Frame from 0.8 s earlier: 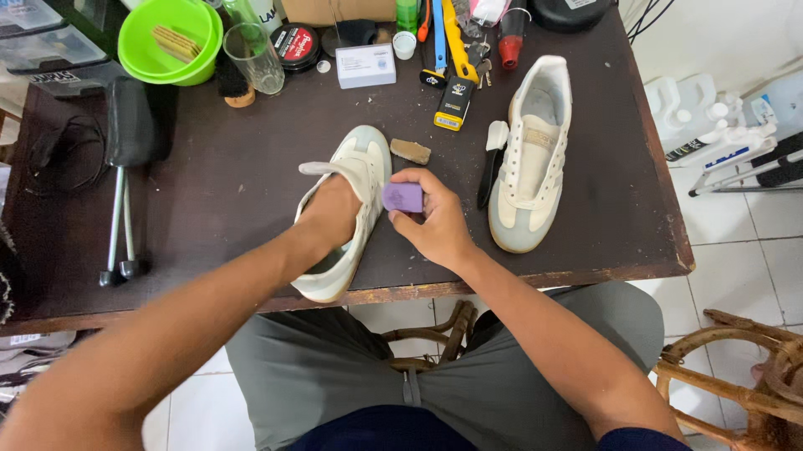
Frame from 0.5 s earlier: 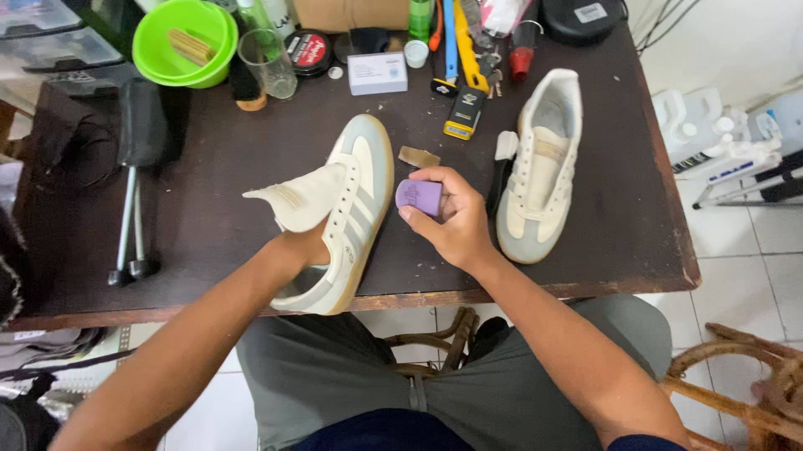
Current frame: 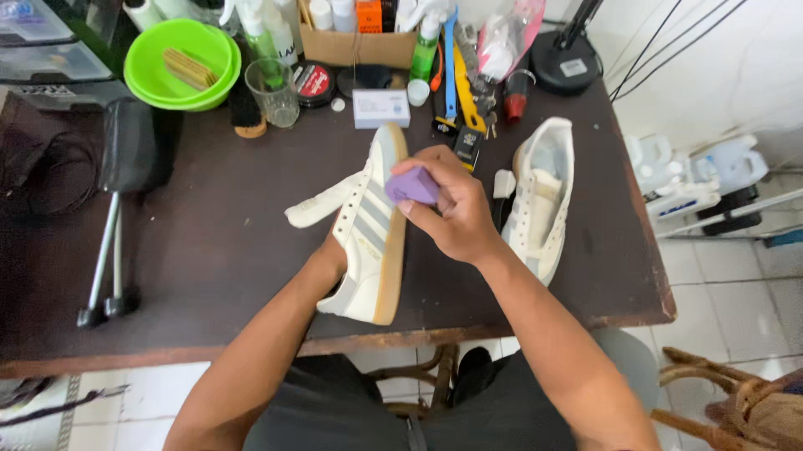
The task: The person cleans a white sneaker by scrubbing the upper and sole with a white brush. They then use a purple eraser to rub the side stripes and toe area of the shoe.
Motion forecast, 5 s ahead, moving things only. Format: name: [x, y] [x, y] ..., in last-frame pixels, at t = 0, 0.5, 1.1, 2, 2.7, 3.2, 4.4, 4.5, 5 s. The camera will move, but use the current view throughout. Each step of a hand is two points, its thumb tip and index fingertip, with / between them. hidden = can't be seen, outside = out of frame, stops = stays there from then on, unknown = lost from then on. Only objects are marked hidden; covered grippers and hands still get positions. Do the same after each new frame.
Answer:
purple eraser block: [413, 187] [361, 152] [390, 144] [397, 158] [395, 156] [395, 169] [394, 178] [389, 158] [393, 182]
left hand: [387, 243]/[390, 221] [378, 218]/[384, 200] [349, 190]/[396, 176] [371, 233]/[393, 199] [374, 232]/[391, 210] [375, 229]/[388, 208] [375, 231]/[374, 224] [377, 231]/[377, 224] [376, 228]/[380, 218]
right hand: [403, 205]/[396, 174] [364, 166]/[358, 135] [380, 161]/[383, 119] [389, 166]/[385, 142] [385, 167]/[384, 143] [382, 181]/[382, 156] [381, 189]/[379, 170] [378, 167]/[378, 144] [378, 193]/[375, 176]

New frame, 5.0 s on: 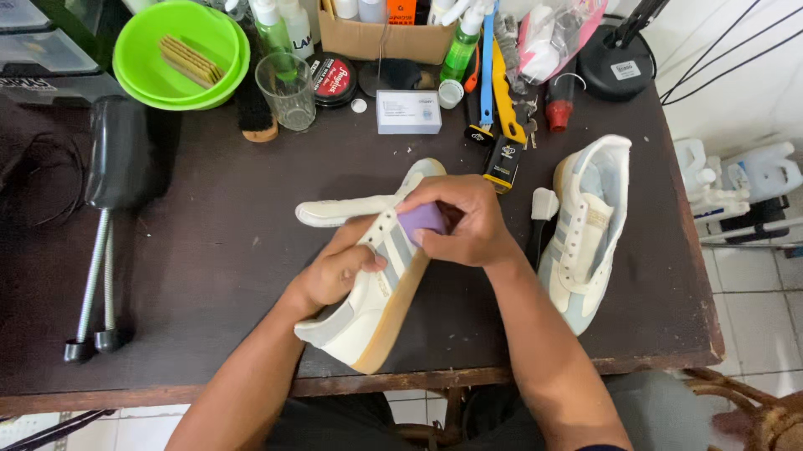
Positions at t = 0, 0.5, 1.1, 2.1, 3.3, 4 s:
purple eraser block: [422, 222] [417, 191] [417, 185] [419, 210] [422, 189] [422, 217]
left hand: [391, 259]/[396, 249] [389, 262]/[400, 247] [389, 264]/[407, 245] [386, 271]/[410, 246] [383, 271]/[409, 239] [383, 268]/[405, 235]
right hand: [404, 234]/[401, 213] [405, 200]/[405, 173] [408, 192]/[409, 164] [402, 224]/[398, 205] [411, 199]/[405, 174] [406, 231]/[401, 215]

